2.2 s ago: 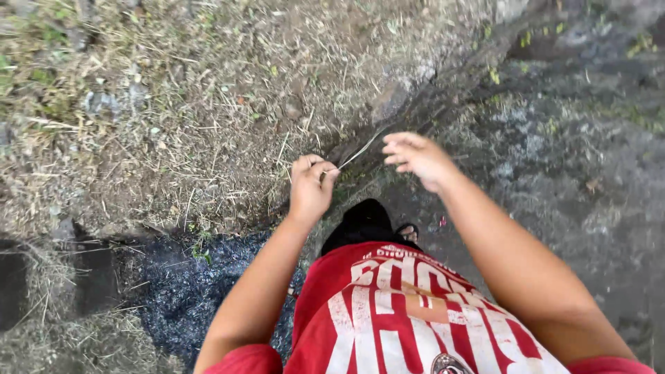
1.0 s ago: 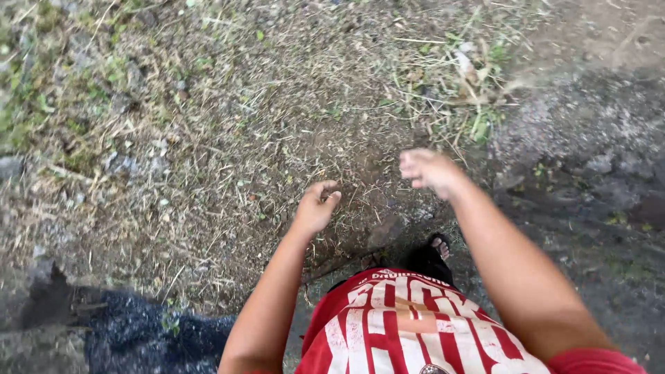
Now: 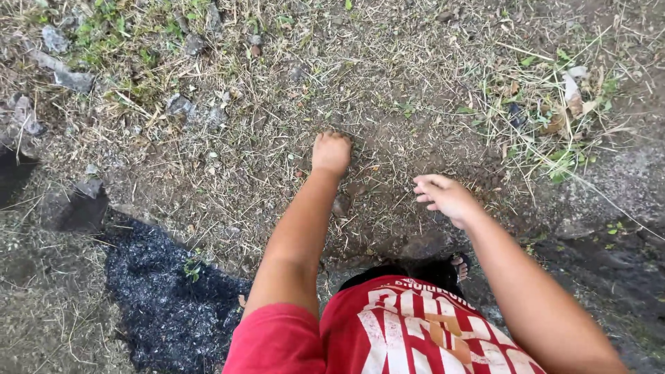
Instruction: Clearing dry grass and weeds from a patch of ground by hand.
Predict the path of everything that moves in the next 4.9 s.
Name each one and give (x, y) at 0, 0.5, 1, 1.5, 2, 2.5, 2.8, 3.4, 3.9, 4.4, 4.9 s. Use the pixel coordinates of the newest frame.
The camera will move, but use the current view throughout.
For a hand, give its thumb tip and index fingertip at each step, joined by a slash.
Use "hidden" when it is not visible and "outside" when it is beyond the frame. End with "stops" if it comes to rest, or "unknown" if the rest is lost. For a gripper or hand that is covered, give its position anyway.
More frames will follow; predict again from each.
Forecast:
left hand: (343, 147)/(344, 147) (358, 146)/(366, 134) (393, 108)/(395, 94) (405, 148)/(409, 145) (355, 106)/(334, 82) (343, 94)/(347, 95) (384, 121)/(387, 121) (410, 130)/(409, 128) (401, 142)/(400, 139) (555, 94)/(527, 59) (382, 200)/(377, 196)
right hand: (422, 183)/(415, 181) (433, 189)/(424, 186) (441, 188)/(433, 184) (430, 172)/(421, 169) (441, 182)/(432, 180) (441, 183)/(432, 181) (434, 180)/(425, 178) (449, 191)/(440, 188) (451, 192)/(440, 188) (465, 190)/(454, 188) (459, 178)/(444, 185)

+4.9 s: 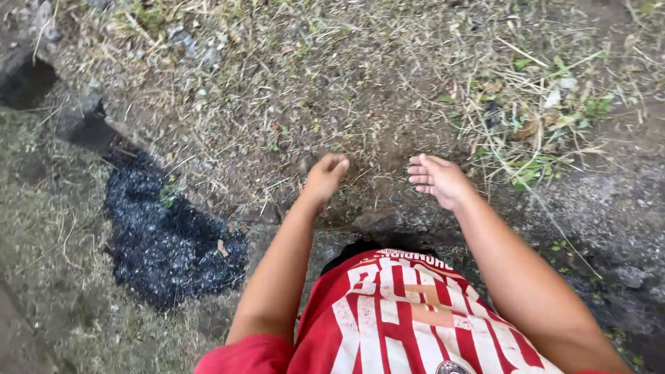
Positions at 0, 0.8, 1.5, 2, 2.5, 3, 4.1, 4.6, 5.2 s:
left hand: (347, 163)/(346, 160) (336, 188)/(319, 156) (344, 189)/(340, 180) (347, 190)/(343, 182) (327, 189)/(325, 167) (288, 164)/(291, 162) (306, 118)/(301, 123) (316, 117)/(315, 114) (313, 111)/(308, 114)
right hand: (423, 158)/(410, 163) (372, 121)/(315, 120) (378, 135)/(306, 119) (360, 141)/(304, 119) (340, 139)/(327, 143) (333, 152)/(325, 156) (359, 154)/(348, 155) (371, 164)/(360, 163) (367, 161)/(356, 161)

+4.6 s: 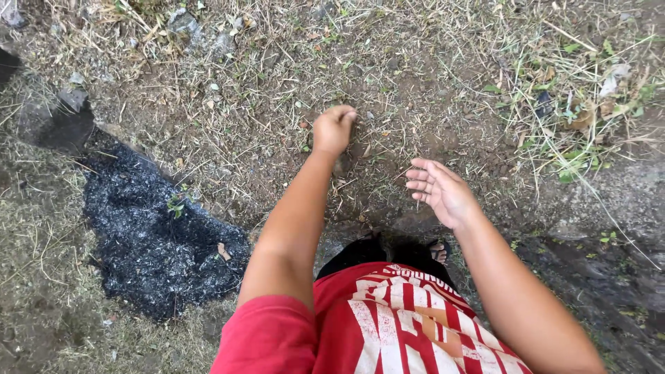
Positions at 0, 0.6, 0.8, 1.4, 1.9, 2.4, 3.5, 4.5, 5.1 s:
handful of small weeds: (350, 115) (342, 103) (360, 111) (366, 120) (413, 146) (483, 87) hidden hidden hidden
left hand: (352, 113)/(351, 109) (345, 105)/(337, 109) (362, 113)/(361, 113) (362, 127)/(366, 126) (406, 159)/(409, 154) (499, 100)/(483, 102) (439, 166)/(438, 156) (439, 194)/(443, 181) (488, 161)/(485, 162)
right hand: (430, 165)/(413, 163) (424, 162)/(408, 161) (430, 160)/(413, 159) (438, 154)/(422, 152) (459, 152)/(442, 150) (483, 156)/(465, 155) (469, 181)/(472, 159) (470, 193)/(468, 171) (468, 199)/(463, 191)

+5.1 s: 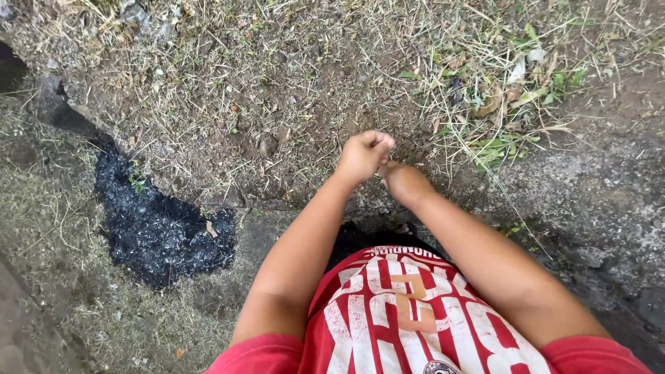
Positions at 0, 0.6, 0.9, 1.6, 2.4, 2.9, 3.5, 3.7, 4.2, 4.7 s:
small bunch of dry grass bits: hidden hidden hidden hidden hidden (303, 168) (279, 168) (268, 163) (259, 167) (254, 171)
left hand: (391, 143)/(392, 144) (404, 171)/(396, 138) (389, 193)/(393, 181) (399, 130)/(389, 113) (323, 181)/(318, 173) (266, 181)/(256, 163) (262, 160)/(263, 158) (255, 166)/(253, 155) (225, 187)/(227, 163) (224, 179)/(229, 179)
right hand: (385, 181)/(382, 173) (421, 157)/(427, 141) (423, 190)/(425, 171) (388, 219)/(374, 186) (359, 173)/(356, 152) (308, 172)/(313, 170) (275, 162)/(279, 164) (278, 151)/(276, 154) (254, 160)/(250, 160) (245, 158)/(247, 171)

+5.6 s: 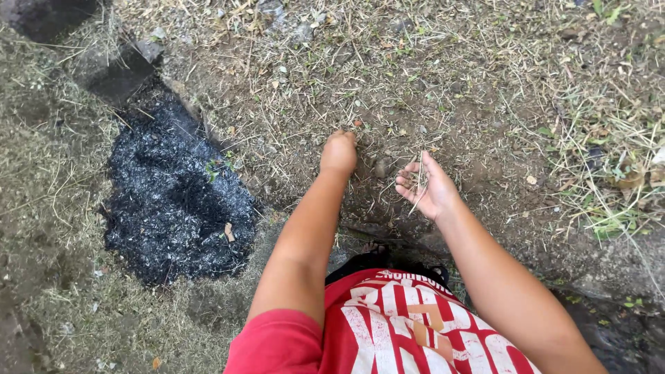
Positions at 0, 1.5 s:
small bunch of dry grass bits: (419, 185) (547, 139)
left hand: (348, 145)/(350, 142) (482, 159)/(483, 135)
right hand: (426, 150)/(409, 166) (577, 122)/(555, 120)

